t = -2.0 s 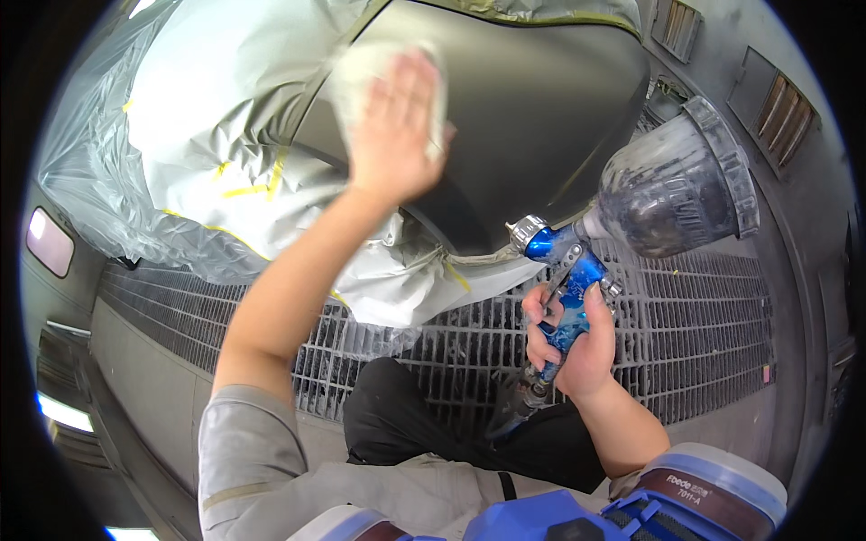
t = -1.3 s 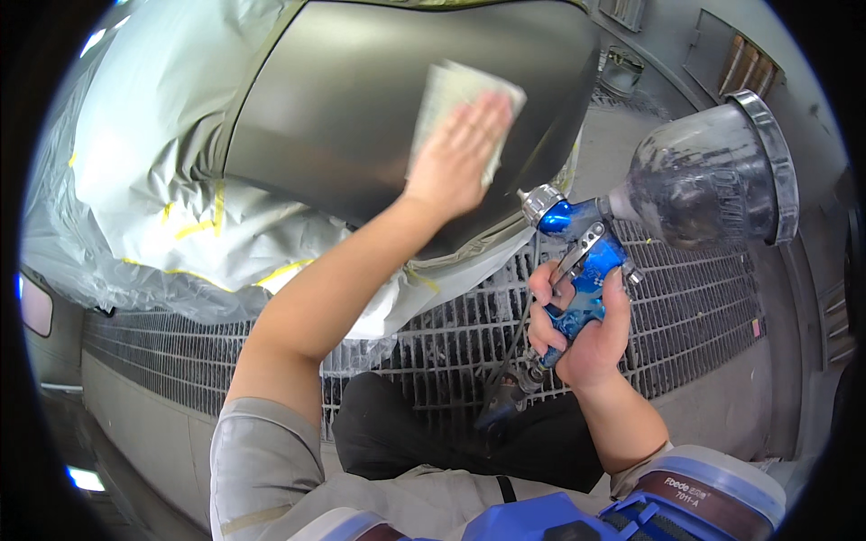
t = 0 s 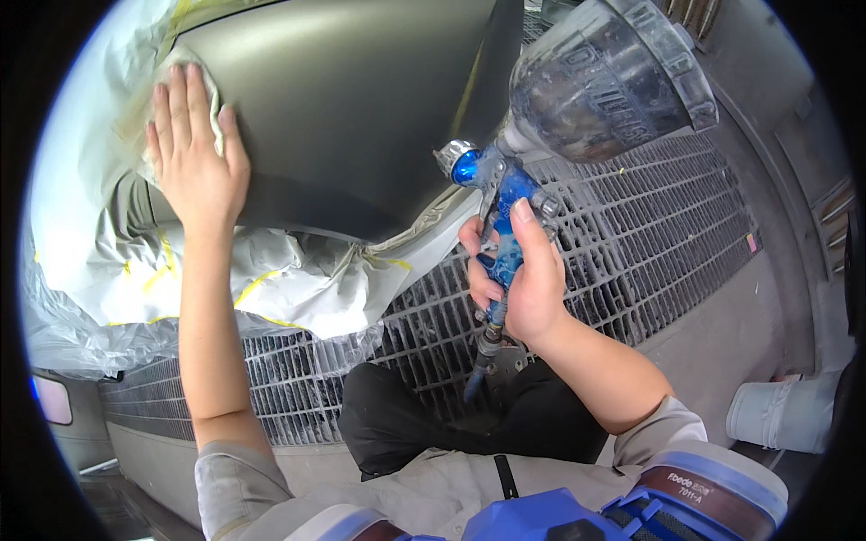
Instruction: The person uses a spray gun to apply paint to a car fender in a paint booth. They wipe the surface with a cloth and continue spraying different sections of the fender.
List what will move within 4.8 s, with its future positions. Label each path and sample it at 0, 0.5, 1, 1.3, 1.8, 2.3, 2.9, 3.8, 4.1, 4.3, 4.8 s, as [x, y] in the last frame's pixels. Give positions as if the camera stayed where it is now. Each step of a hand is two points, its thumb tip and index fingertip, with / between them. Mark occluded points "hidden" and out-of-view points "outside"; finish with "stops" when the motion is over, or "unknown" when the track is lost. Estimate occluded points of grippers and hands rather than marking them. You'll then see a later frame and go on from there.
blue spray gun with paint cup: [511, 183] [508, 207] [468, 236] [480, 241] [514, 242] [523, 220] [536, 207] [542, 187] [516, 184] [521, 197] [468, 205]
folded white wiping cloth: [176, 115] [347, 174] [370, 212] [164, 196] [395, 246] [201, 167] [243, 102] [216, 85] [404, 138] [266, 135] [374, 165]
air hose: [474, 383] [461, 407] [437, 431] [438, 429] [462, 423] [481, 413] [494, 407] [497, 399] [475, 403] [482, 405] [457, 417]
left hand: [243, 103]/[208, 54] [353, 232]/[367, 180] [377, 250]/[391, 212] [221, 193]/[184, 150] [400, 272]/[404, 247] [264, 151]/[226, 107] [278, 111]/[258, 48] [274, 84]/[249, 32] [411, 183]/[435, 137] [308, 171]/[306, 100] [391, 213]/[402, 166]
right hand: [525, 199]/[473, 226] [536, 214]/[482, 263] [502, 248]/[461, 298] [513, 257]/[471, 307] [539, 257]/[489, 299] [543, 232]/[493, 274] [553, 217]/[504, 242] [558, 195]/[514, 229] [535, 196]/[487, 232] [544, 209]/[490, 246] [495, 230]/[449, 266]

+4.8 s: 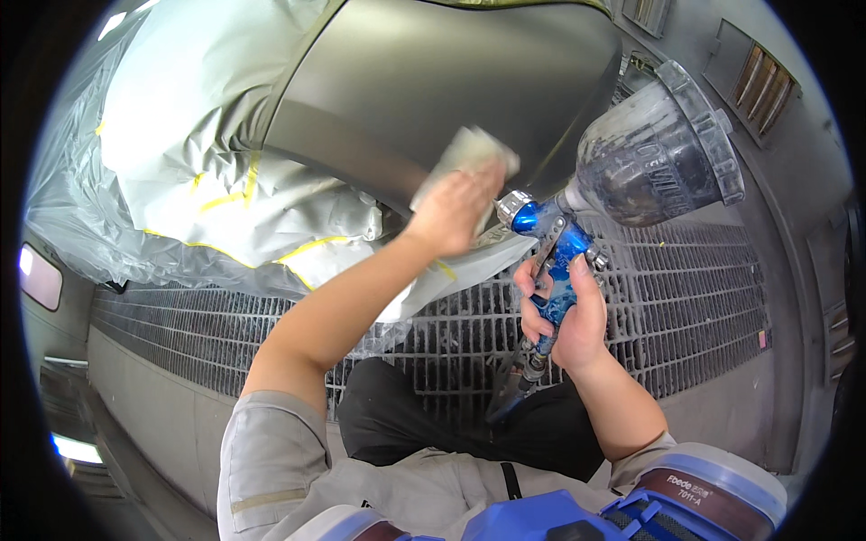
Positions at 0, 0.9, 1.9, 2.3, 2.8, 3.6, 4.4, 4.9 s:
blue spray gun with paint cup: [563, 230] [570, 223] [563, 238] [569, 237] [632, 227] [716, 132] [700, 144] [695, 141]
folded white wiping cloth: [467, 173] [413, 149] [312, 52] [345, 56] [458, 63] [548, 20] [580, 24] [571, 70]
air hose: [503, 406] [510, 408] [517, 405] [512, 398] [528, 384] [643, 297] [650, 252] [655, 260]
left hand: [469, 220]/[491, 182] [409, 157]/[392, 80] [388, 63]/[363, 9] [425, 93]/[419, 38] [500, 99]/[501, 45] [588, 51]/[575, 24] [597, 57]/[594, 44] [562, 116]/[584, 89]
right hand: [580, 255]/[531, 275] [583, 245]/[534, 266] [578, 262]/[523, 280] [585, 261]/[530, 280] [652, 249]/[589, 261] [731, 146]/[695, 136] [711, 149]/[684, 134] [707, 145]/[678, 134]

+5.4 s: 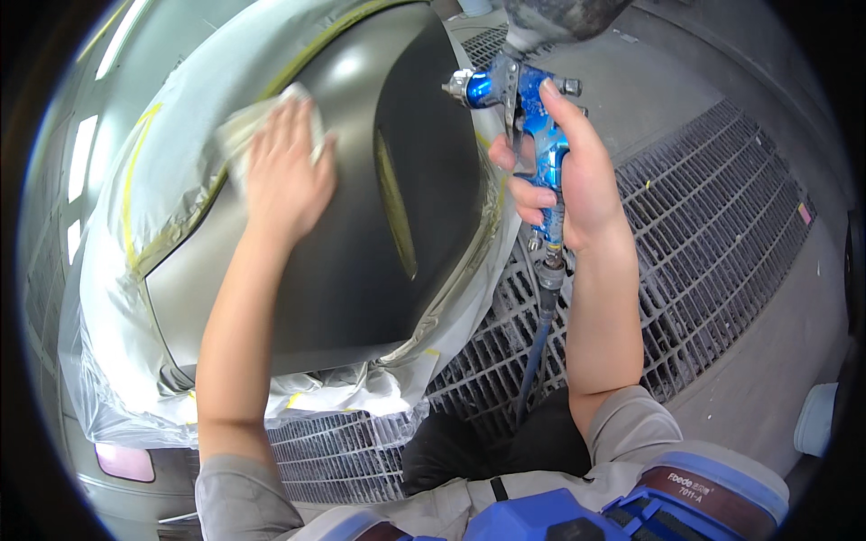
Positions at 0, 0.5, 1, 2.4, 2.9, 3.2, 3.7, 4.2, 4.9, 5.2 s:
blue spray gun with paint cup: [526, 92] [500, 160] [472, 341] [395, 417] [463, 426] [480, 431] [478, 438] [486, 437] [536, 420] [571, 412]
folded white wiping cloth: [268, 138] [336, 244] [288, 201] [440, 416] [443, 411] stops
air hose: [533, 362] [542, 452] [498, 529] outside [449, 540] outside [445, 540] [451, 540] [465, 533] [471, 528]
left hand: [325, 138]/[303, 98] [363, 298]/[381, 248] [342, 225]/[324, 168] [423, 413]/[429, 415] [436, 409]/[439, 415] [434, 411]/[435, 417] [439, 410]/[441, 412] [440, 410]/[441, 412] [437, 410]/[434, 403] [436, 411]/[433, 404]
right hand: [550, 85]/[496, 107] [527, 148]/[484, 195] [483, 349]/[457, 354] [431, 422]/[400, 440] [553, 449]/[442, 454] [588, 464]/[454, 457] [567, 479]/[441, 440] [572, 474]/[450, 445] [617, 451]/[488, 415] [647, 445]/[519, 416]

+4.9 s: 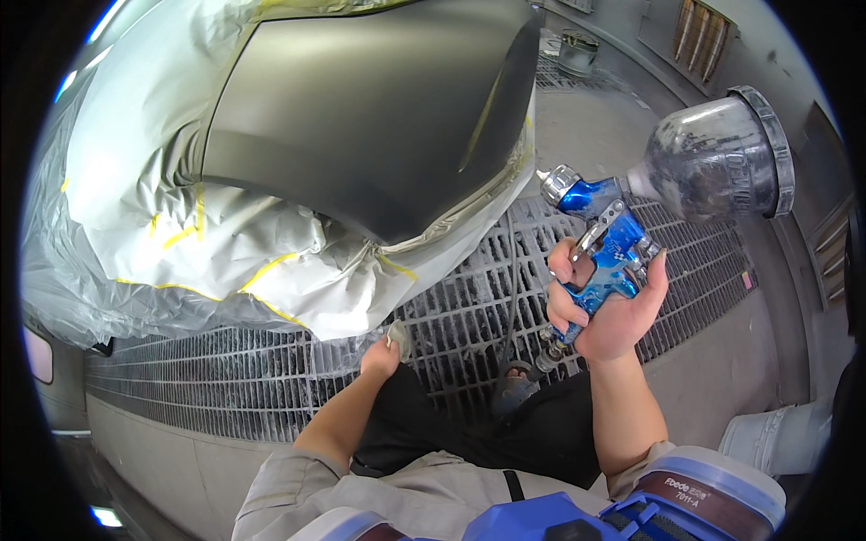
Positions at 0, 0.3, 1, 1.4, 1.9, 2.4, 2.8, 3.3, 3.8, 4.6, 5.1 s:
blue spray gun with paint cup: [616, 220] [637, 217] [628, 213] [616, 216] [611, 217] [600, 221] [582, 236] [499, 262] [515, 250] [460, 283] [467, 288]
folded white wiping cloth: [399, 339] [397, 340] [400, 339] [407, 343] [429, 356] [436, 379] stops
air hose: [506, 395] [514, 387] [530, 388] [535, 403] [529, 406] [526, 411] [525, 422] [520, 420] [511, 419] [485, 425] [466, 433]
left hand: [393, 341]/[387, 337] [393, 341]/[386, 337] [393, 340]/[386, 336] [400, 343]/[395, 345] [425, 361]/[416, 359] [436, 373]/[429, 370] [437, 372]/[429, 369] [430, 374]/[424, 370] [439, 372]/[431, 370] stops
right hand: [667, 249]/[576, 222] [681, 252]/[598, 225] [665, 233]/[602, 221] [651, 228]/[592, 227] [650, 226]/[589, 228] [642, 230]/[576, 241] [629, 244]/[559, 264] [543, 253]/[476, 291] [553, 237]/[497, 278] [509, 262]/[445, 309] [528, 267]/[456, 330]

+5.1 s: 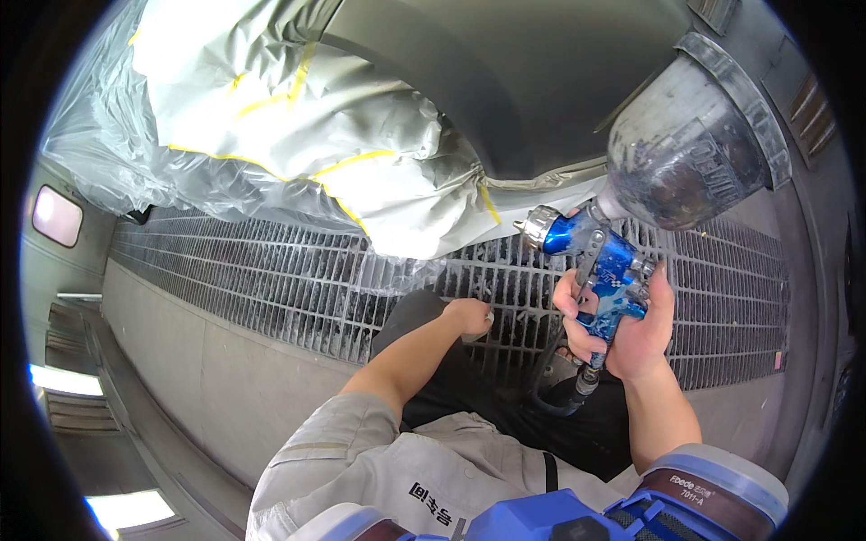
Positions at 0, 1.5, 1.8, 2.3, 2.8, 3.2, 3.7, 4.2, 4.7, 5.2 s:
blue spray gun with paint cup: [604, 252] [671, 231] [684, 235] [707, 241] [724, 251] [737, 251] [748, 267] [746, 264] [735, 260] [730, 259]
air hose: [547, 406] [530, 379] [535, 373] [560, 374] [576, 375] [596, 368] [605, 369] stops
right hand: [669, 255]/[574, 291] [733, 263]/[643, 184] [747, 278]/[661, 187] [760, 290]/[685, 194] [766, 305]/[702, 207] [767, 312]/[703, 231] [770, 322]/[713, 257] [766, 303]/[718, 262] [761, 302]/[700, 271] [757, 302]/[690, 267]

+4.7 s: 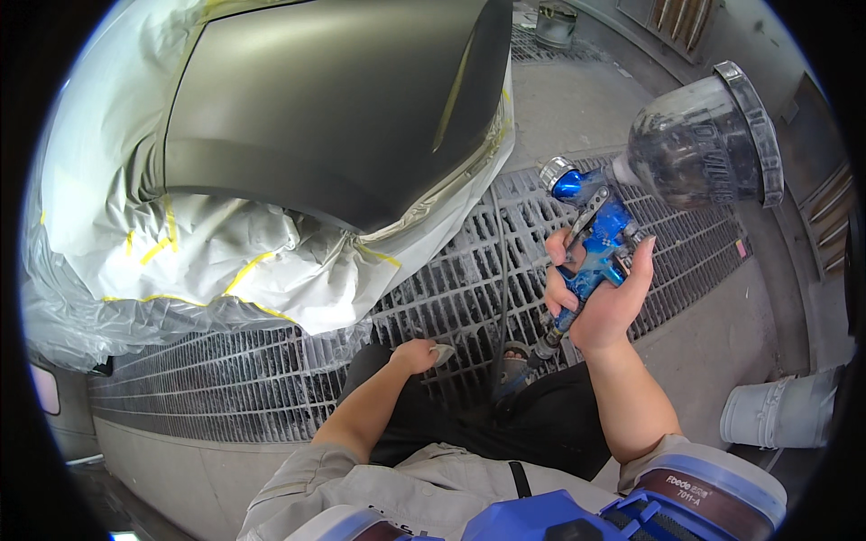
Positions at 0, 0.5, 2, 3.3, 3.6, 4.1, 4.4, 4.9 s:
blue spray gun with paint cup: [604, 210] [598, 211] [571, 211] [542, 253] [536, 254] [538, 253] [543, 260] [425, 35]
folded white wiping cloth: [441, 354] [441, 354] [500, 374] [525, 378] [524, 375] [526, 380] [525, 394] [445, 404]
air hose: [503, 387] [501, 382] [491, 404] [524, 418] [522, 414] [522, 416] [516, 429] [420, 510]
left hand: [434, 352]/[432, 349] [434, 352]/[432, 349] [508, 349]/[517, 343] [535, 330]/[543, 335] [528, 328]/[542, 333] [532, 332]/[545, 337] [536, 349]/[544, 353] [463, 345]/[478, 322]
right hand: [655, 234]/[568, 240] [651, 237]/[556, 242] [630, 230]/[531, 246] [560, 239]/[529, 262] [551, 241]/[521, 261] [554, 242]/[525, 261] [569, 249]/[526, 266] [593, 11]/[368, 96]

